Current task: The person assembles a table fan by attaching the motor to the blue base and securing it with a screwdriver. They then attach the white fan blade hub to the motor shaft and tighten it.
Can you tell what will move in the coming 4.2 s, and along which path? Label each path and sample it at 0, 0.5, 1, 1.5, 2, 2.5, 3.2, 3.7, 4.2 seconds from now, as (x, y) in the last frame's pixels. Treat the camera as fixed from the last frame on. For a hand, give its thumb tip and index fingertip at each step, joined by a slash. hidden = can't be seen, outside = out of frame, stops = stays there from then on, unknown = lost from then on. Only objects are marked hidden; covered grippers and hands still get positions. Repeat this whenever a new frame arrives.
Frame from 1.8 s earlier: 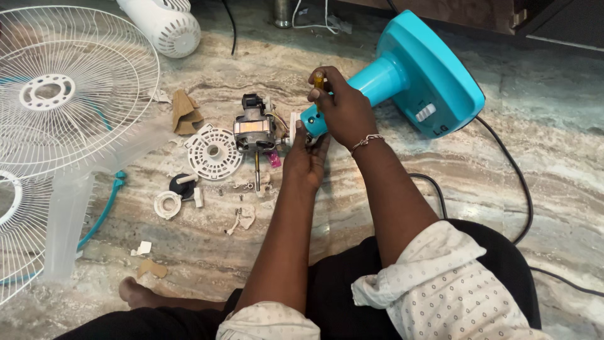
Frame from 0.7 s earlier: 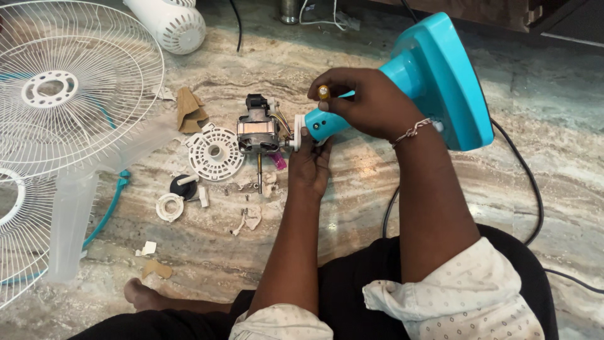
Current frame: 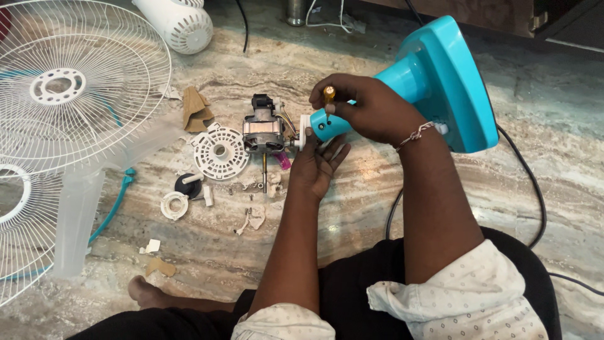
blue table fan base: (421, 81) (422, 81) (421, 79) (421, 80) (418, 78) (416, 72) (414, 61) (409, 60) (405, 59)
yellow-handled screwdriver: (329, 98) (328, 115) (338, 99) (339, 103) (356, 51) (377, 106) (377, 111) (376, 111) (372, 105)
right hand: (326, 110)/(315, 99) (327, 124)/(319, 116) (328, 108)/(330, 100) (329, 117)/(328, 108) (345, 59)/(346, 59) (350, 95)/(358, 109) (353, 93)/(363, 104) (349, 94)/(358, 105) (356, 81)/(358, 104)

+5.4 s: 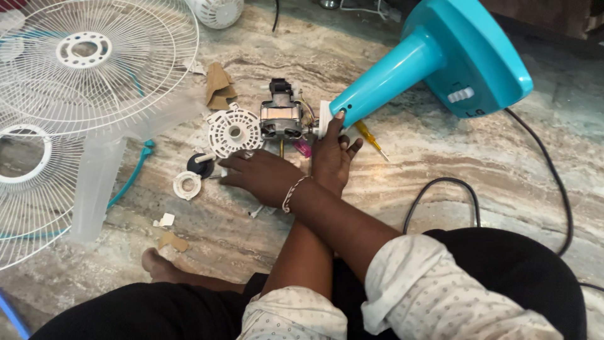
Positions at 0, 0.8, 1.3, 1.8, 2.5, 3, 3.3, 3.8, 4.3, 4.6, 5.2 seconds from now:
white wing knob bolt: (224, 175) (232, 176) (262, 144) (299, 103) (357, 92) (354, 103) stops
right hand: (243, 183)/(223, 181) (247, 186)/(237, 187) (248, 176)/(226, 169) (313, 106)/(294, 96) (363, 98)/(356, 82) (358, 111)/(349, 102) (352, 116)/(345, 98) (343, 118)/(354, 91) (347, 117)/(351, 76) (353, 114)/(353, 98) (345, 110)/(362, 117)

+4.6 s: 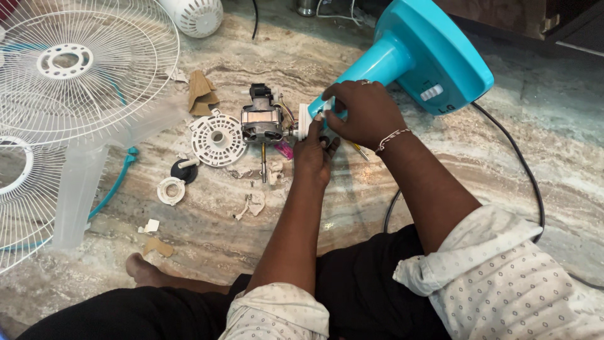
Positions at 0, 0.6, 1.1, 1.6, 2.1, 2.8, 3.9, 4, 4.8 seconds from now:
right hand: (330, 114)/(329, 99) (322, 111)/(339, 117) (324, 111)/(340, 102) (328, 105)/(332, 96) (334, 128)/(315, 98) (330, 95)/(348, 111) (328, 112)/(332, 98) (328, 106)/(345, 105) (326, 106)/(347, 109)

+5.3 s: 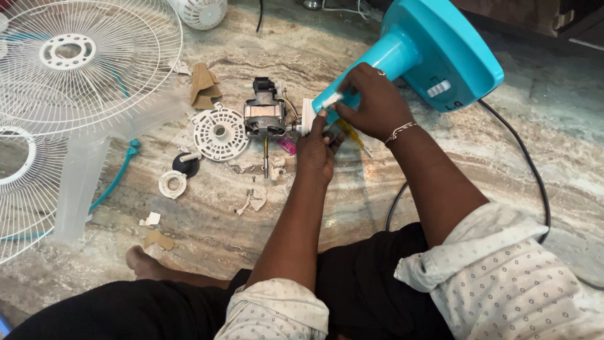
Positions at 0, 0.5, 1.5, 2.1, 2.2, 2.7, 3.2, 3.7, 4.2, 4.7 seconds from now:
right hand: (336, 108)/(345, 95) (329, 102)/(345, 96) (345, 113)/(328, 70) (328, 112)/(348, 89) (326, 106)/(349, 95) (345, 103)/(327, 85) (333, 114)/(328, 95) (331, 111)/(338, 95) (325, 108)/(338, 91) (340, 82)/(346, 72)

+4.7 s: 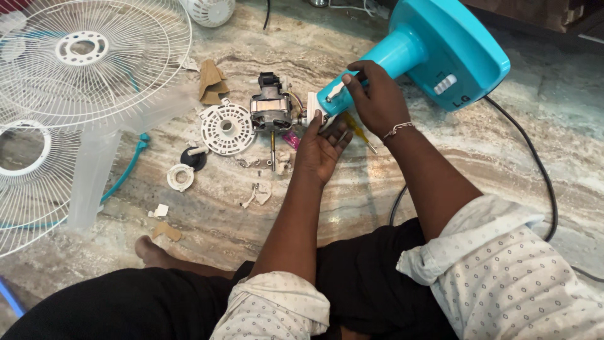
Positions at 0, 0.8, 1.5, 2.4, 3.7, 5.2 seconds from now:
blue table fan base: (418, 51) (418, 55) (420, 54) (419, 48) (426, 47) (432, 46)
small metal nut: hidden hidden hidden (297, 112) (329, 93) (334, 93)
left hand: (318, 114)/(328, 116) (277, 151)/(270, 158) (272, 162)/(264, 161) (297, 117)/(292, 110) (329, 95)/(327, 89) (333, 98)/(331, 89)
right hand: (344, 79)/(350, 69) (347, 95)/(353, 72) (321, 99)/(351, 86) (367, 84)/(365, 89) (348, 93)/(343, 101) (347, 95)/(344, 101)

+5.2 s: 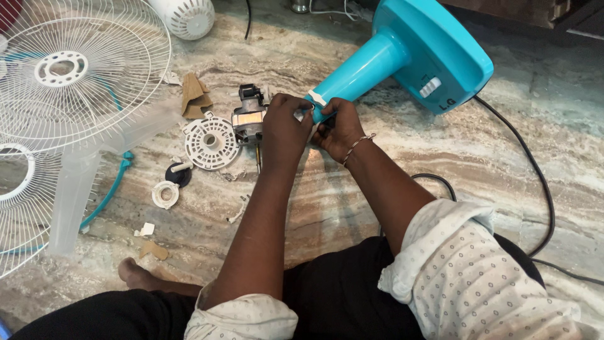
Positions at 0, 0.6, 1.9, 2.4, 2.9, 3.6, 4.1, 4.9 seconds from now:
blue table fan base: (404, 56) (403, 56) (405, 60) (401, 58) (403, 66) (400, 74) (405, 78) (390, 85)
metal fan motor: (249, 118) (249, 118) (251, 117) (245, 112) (248, 117) (252, 123) (255, 140) (246, 146)
yellow-handled screwdriver: hidden hidden hidden hidden hidden (342, 129) (349, 131) (356, 102)
white wing knob bolt: (317, 97) (317, 97) (312, 90) (308, 78) (304, 71) hidden hidden hidden
left hand: (310, 112)/(308, 103) (311, 117)/(305, 106) (315, 131)/(309, 99) (314, 117)/(302, 88) (312, 105)/(298, 81) (295, 93)/(286, 83) (300, 105)/(288, 98) (290, 112)/(278, 113)
right hand: (326, 107)/(324, 114) (326, 109)/(327, 115) (316, 96)/(319, 110) (325, 85)/(323, 106) (322, 80)/(322, 103) (344, 147)/(365, 127) (356, 149)/(359, 144) (349, 118)/(346, 121)

